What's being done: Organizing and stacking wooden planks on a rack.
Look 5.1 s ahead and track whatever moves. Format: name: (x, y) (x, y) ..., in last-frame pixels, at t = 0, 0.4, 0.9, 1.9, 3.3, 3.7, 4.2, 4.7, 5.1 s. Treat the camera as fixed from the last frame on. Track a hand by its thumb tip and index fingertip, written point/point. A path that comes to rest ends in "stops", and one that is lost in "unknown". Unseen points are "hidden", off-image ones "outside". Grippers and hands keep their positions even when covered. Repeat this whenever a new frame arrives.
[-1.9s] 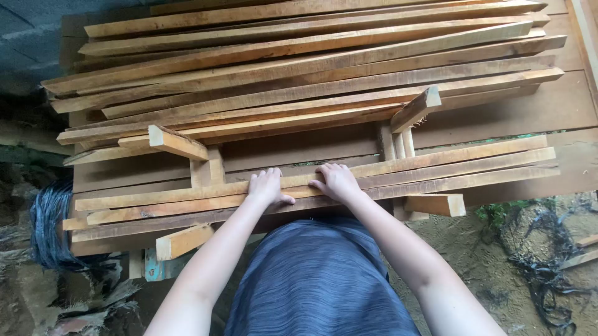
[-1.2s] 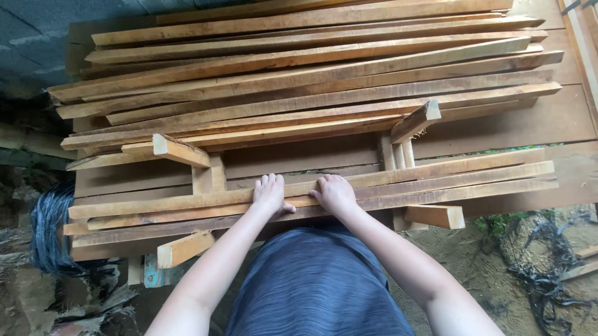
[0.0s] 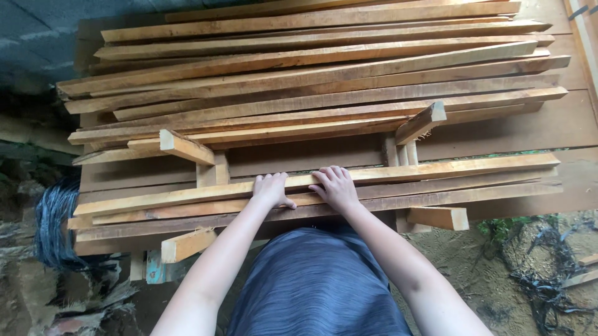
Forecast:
left hand: (295, 209)/(285, 180) (296, 208)/(285, 174) (290, 202)/(286, 182) (288, 225)/(286, 183) (281, 230)/(280, 187) (284, 227)/(280, 185) (293, 231)/(284, 188) (282, 154)/(274, 134) (273, 142)/(268, 117)
right hand: (311, 187)/(313, 172) (311, 182)/(315, 170) (314, 190)/(321, 176) (303, 205)/(315, 183) (352, 224)/(348, 182) (353, 220)/(350, 179) (348, 224)/(351, 181) (336, 150)/(347, 129) (345, 135)/(348, 108)

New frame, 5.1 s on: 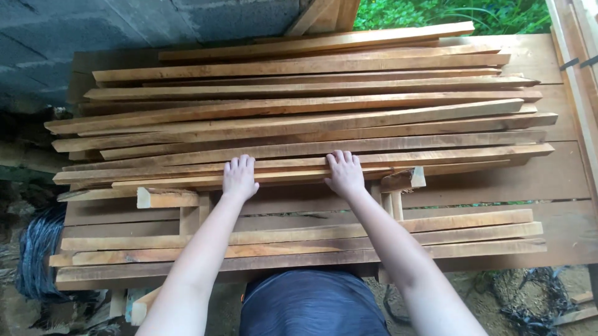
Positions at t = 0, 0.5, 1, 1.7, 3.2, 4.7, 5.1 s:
long rough-sawn brown plank: (301, 163) (299, 167) (276, 187) (291, 250) (292, 268) stops
left hand: (255, 186)/(251, 162) (250, 178)/(248, 165) (222, 200)/(217, 184) (267, 260)/(265, 243) (286, 278)/(277, 263) (301, 253)/(289, 238) (301, 260)/(288, 239)
right hand: (328, 182)/(331, 156) (332, 179)/(336, 162) (331, 190)/(332, 174) (308, 260)/(310, 244) (312, 280)/(315, 263) (307, 281)/(310, 260) (315, 273)/(312, 255)

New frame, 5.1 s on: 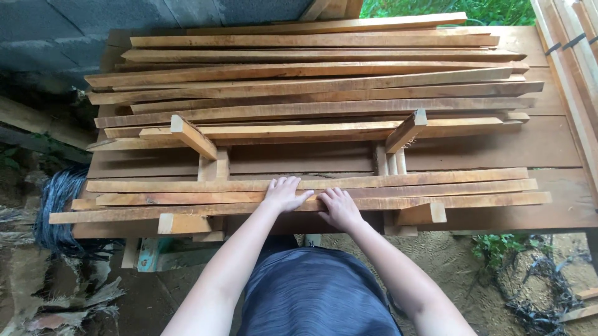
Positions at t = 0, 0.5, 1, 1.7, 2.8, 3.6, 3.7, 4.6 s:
bowed orange plank with dark knot: (305, 70) (305, 70) (305, 70) (305, 70) (306, 68) (306, 174) (307, 183) (306, 196)
left hand: (311, 190)/(298, 179) (290, 223)/(292, 203) (288, 220)/(290, 203) (295, 213)/(290, 203) (248, 83)/(245, 71) (247, 187)/(251, 167) (250, 195)/(255, 177) (293, 213)/(276, 184)
right hand: (321, 215)/(319, 197) (310, 207)/(318, 190) (310, 190)/(320, 182) (314, 181)/(322, 179) (344, 74)/(351, 59) (339, 181)/(356, 167) (338, 191)/(351, 179) (324, 206)/(335, 193)

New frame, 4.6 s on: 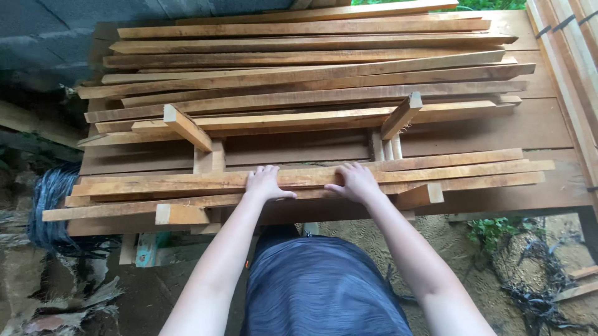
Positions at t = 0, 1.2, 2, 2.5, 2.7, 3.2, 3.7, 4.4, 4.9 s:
bowed orange plank with dark knot: (308, 178) (310, 181) (311, 177) (313, 177) (313, 176) (317, 177) (312, 155) (317, 153) (317, 153)
shorter pale yellow plank: (313, 118) (313, 118) (313, 118) (313, 118) (313, 118) (313, 118) (313, 118) (312, 85) (310, 157)
left hand: (296, 195)/(278, 168) (294, 195)/(279, 167) (294, 195)/(278, 167) (293, 194)/(277, 167) (293, 195)/(278, 168) (291, 198)/(278, 171) (295, 153)/(283, 150) (267, 101)/(266, 80) (277, 169)/(275, 151)
right hand: (326, 188)/(337, 175) (306, 187)/(313, 179) (306, 180)/(307, 170) (304, 183)/(307, 172) (305, 183)/(310, 173) (303, 183)/(309, 172) (302, 155)/(305, 150) (339, 95)/(338, 73) (345, 167)/(346, 147)

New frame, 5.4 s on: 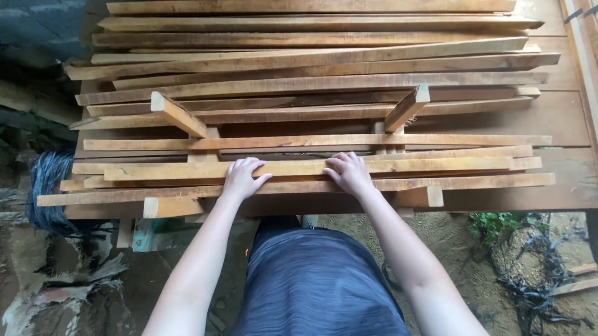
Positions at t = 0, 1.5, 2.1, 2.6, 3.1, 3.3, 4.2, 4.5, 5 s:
shorter pale yellow plank: (306, 168) (315, 171) (309, 171) (307, 173) (310, 171) (318, 173) stops
left hand: (269, 177)/(265, 164) (295, 190)/(287, 158) (294, 188)/(286, 156) (291, 192)/(285, 156) (291, 194)/(285, 156) (295, 179)/(292, 158) (298, 196)/(298, 170) (301, 194)/(300, 169) (300, 166)/(298, 167)
right hand: (326, 172)/(327, 162) (310, 180)/(314, 166) (306, 179)/(309, 166) (309, 182)/(309, 169) (305, 178)/(308, 167) (307, 174)/(316, 155) (300, 165)/(314, 167) (295, 161)/(315, 165) (306, 152)/(312, 145)

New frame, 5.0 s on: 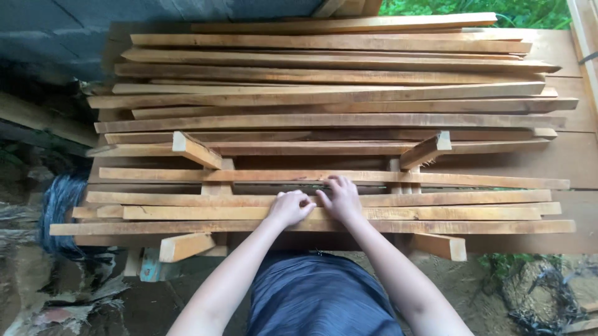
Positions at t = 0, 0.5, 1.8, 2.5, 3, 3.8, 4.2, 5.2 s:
bowed orange plank with dark knot: (329, 175) (325, 173) (316, 197) stops
left hand: (312, 206)/(309, 205) (291, 183)/(290, 170) (302, 208)/(292, 195) (302, 210)/(293, 193) (302, 208)/(295, 195) (308, 216)/(299, 196) (307, 217)/(298, 198) (307, 219)/(301, 189)
right hand: (318, 192)/(324, 185) (337, 181)/(338, 169) (324, 205)/(328, 191) (320, 205)/(326, 191) (320, 205)/(327, 191) (319, 206)/(324, 193) (324, 203)/(328, 191) (313, 201)/(320, 193)

